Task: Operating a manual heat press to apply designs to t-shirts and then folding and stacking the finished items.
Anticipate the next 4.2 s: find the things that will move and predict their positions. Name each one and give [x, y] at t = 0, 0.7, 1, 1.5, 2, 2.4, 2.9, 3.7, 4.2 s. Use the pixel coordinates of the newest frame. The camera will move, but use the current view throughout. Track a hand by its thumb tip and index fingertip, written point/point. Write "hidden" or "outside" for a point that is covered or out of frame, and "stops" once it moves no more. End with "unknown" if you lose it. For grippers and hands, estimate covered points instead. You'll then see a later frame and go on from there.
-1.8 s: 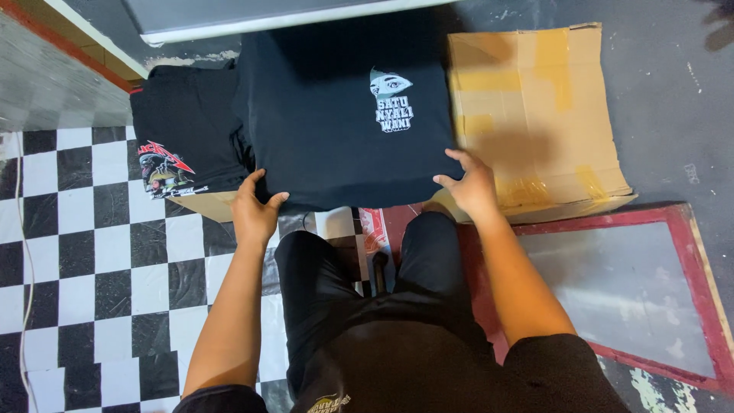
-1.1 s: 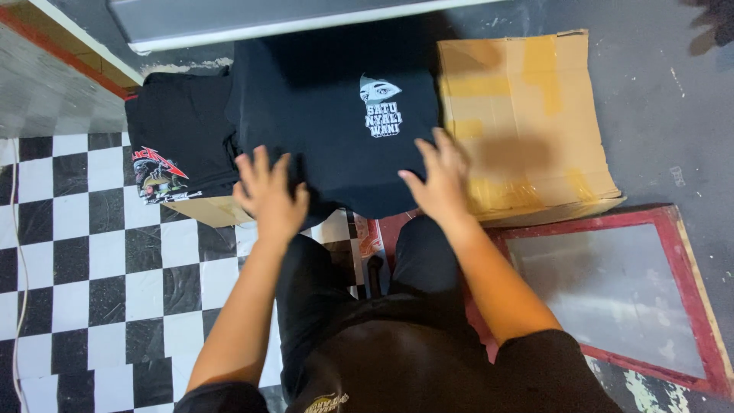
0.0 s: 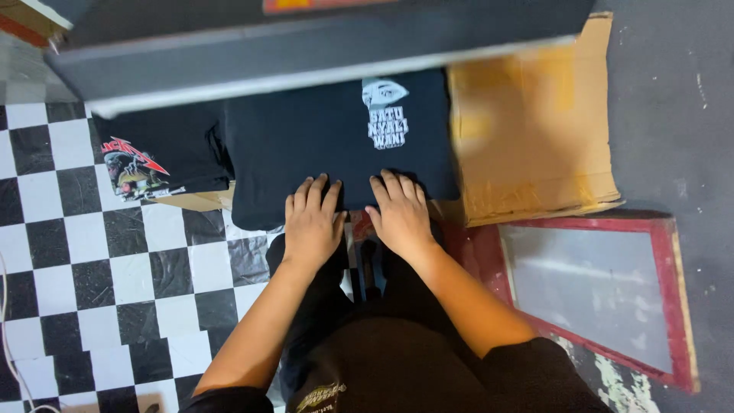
black heat press upper platen with lever handle: [327, 29] [327, 29] [327, 29] [327, 29] [348, 52] [348, 55] [347, 97] [355, 129] [356, 129]
left hand: [344, 215]/[339, 181] [375, 206]/[361, 154] [362, 115]/[345, 23] unknown
right hand: [368, 210]/[372, 179] [384, 190]/[383, 147] [380, 98]/[370, 33] unknown

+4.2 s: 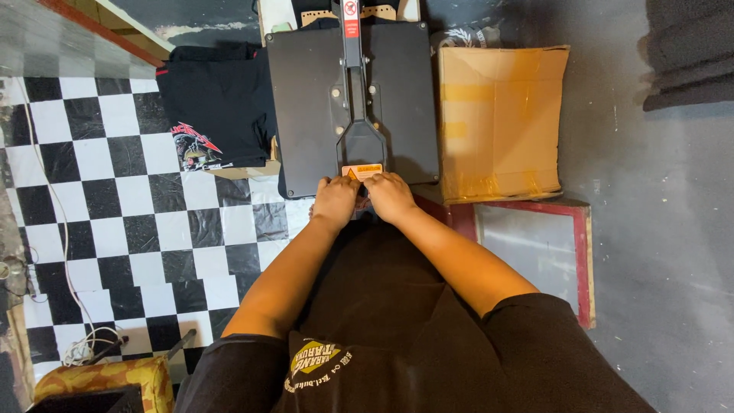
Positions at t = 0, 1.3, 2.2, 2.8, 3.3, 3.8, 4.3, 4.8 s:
left hand: [349, 191]/[355, 186] [349, 193]/[356, 188] [351, 192]/[356, 186] [350, 193]/[356, 186] [351, 198]/[352, 186] [353, 201]/[352, 186] [355, 213]/[353, 192] [356, 208]/[352, 191]
right hand: [367, 195]/[369, 187] [369, 200]/[369, 189] [370, 201]/[369, 188] [371, 201]/[369, 187] [375, 201]/[368, 186] [375, 197]/[368, 188] [379, 208]/[374, 196] [384, 203]/[376, 187]

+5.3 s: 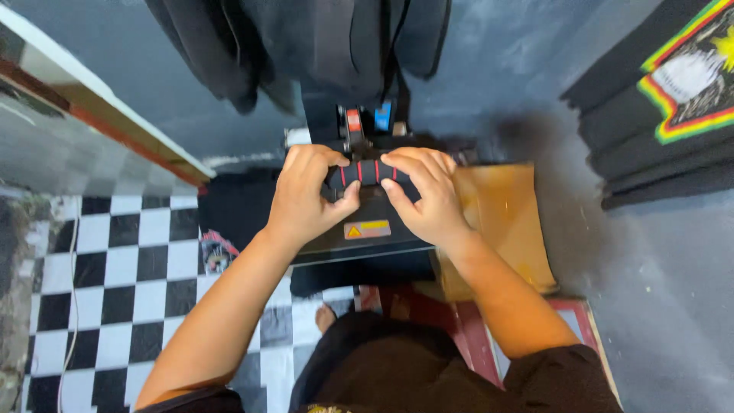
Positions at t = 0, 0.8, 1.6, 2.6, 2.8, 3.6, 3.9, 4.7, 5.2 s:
black t-shirt with white face and text print: [362, 273] [362, 273] [362, 273] [362, 273] [362, 273] [347, 269] [351, 278] [348, 318] [346, 312]
black heat press upper platen with lever handle: [362, 204] [342, 186] [330, 196] [298, 336] stops
left hand: [360, 181]/[348, 161] [339, 122]/[330, 100] [335, 138]/[311, 94] [348, 278]/[345, 263] [308, 291]/[294, 270] [274, 282]/[263, 283] [272, 304]/[260, 306] [342, 315]/[335, 288] [315, 336]/[297, 313]
right hand: [381, 181]/[380, 155] [372, 116]/[367, 90] [371, 123]/[371, 93] [369, 279]/[362, 266] [404, 283]/[412, 261] [420, 277]/[432, 272] [425, 296]/[435, 291] [369, 317]/[373, 288] [401, 329]/[413, 307]

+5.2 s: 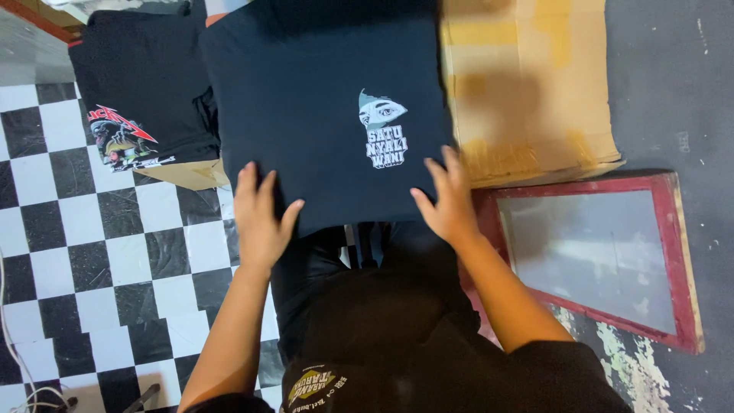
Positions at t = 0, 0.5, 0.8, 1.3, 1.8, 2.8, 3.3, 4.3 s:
black t-shirt with white face and text print: [330, 117] [331, 101] [328, 81] [324, 57] [322, 65] [325, 19] stops
left hand: [303, 203]/[274, 174] [279, 228]/[242, 202] [274, 197]/[235, 169] [267, 165]/[226, 137] [278, 174]/[234, 133] [339, 172]/[325, 147] [333, 165]/[331, 130] unknown
right hand: [412, 191]/[426, 159] [433, 207]/[446, 177] [427, 172]/[441, 138] [421, 143]/[435, 108] [411, 150]/[436, 97] [362, 170]/[366, 140] [364, 156]/[360, 120] unknown

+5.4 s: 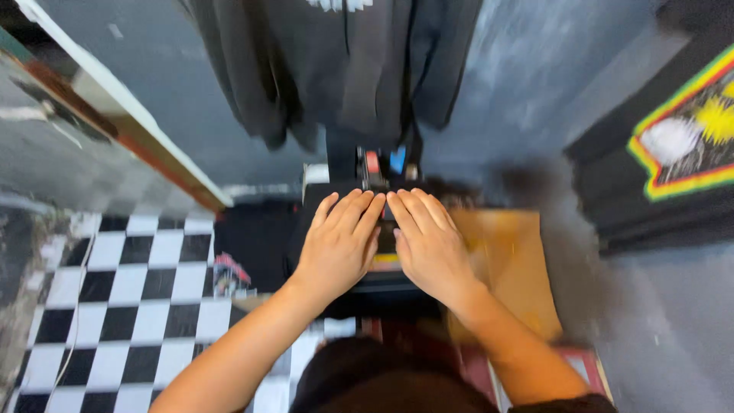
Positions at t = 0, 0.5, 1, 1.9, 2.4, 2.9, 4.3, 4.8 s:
left hand: [378, 223]/[383, 195] [363, 307]/[363, 309] [362, 301]/[366, 301] [360, 306]/[367, 301] stops
right hand: [396, 227]/[389, 194] [391, 312]/[388, 309] [384, 300]/[381, 302] [383, 302]/[381, 304] [383, 303]/[380, 304] [383, 302]/[379, 302] [384, 309]/[380, 305] [384, 311]/[380, 306]

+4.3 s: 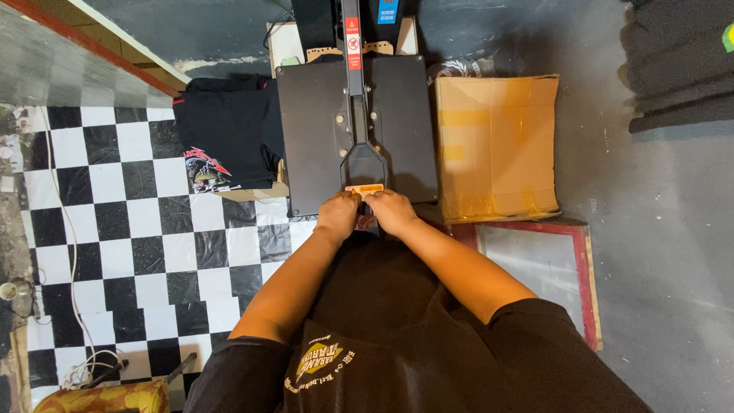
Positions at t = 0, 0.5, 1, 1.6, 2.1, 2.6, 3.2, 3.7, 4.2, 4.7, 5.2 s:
black heat press upper platen with lever handle: [358, 131] [358, 131] [357, 130] [354, 135] [358, 133] [355, 127] [359, 117] [351, 121] [345, 83] stops
left hand: [349, 208]/[355, 201] [348, 210]/[354, 201] [348, 210]/[355, 201] [351, 216]/[355, 204] [355, 232]/[356, 210] [352, 231]/[351, 208] [325, 52]/[304, 15] [309, 5]/outside [311, 25]/outside [286, 144]/[258, 112] [334, 207]/[328, 187]
right hand: [375, 208]/[371, 204] [375, 210]/[371, 205] [375, 212]/[371, 206] [376, 218]/[371, 204] [386, 231]/[379, 214] [388, 229]/[384, 204] [376, 37]/outside outside [374, 14]/outside [406, 123]/[414, 104] [342, 208]/[336, 193]

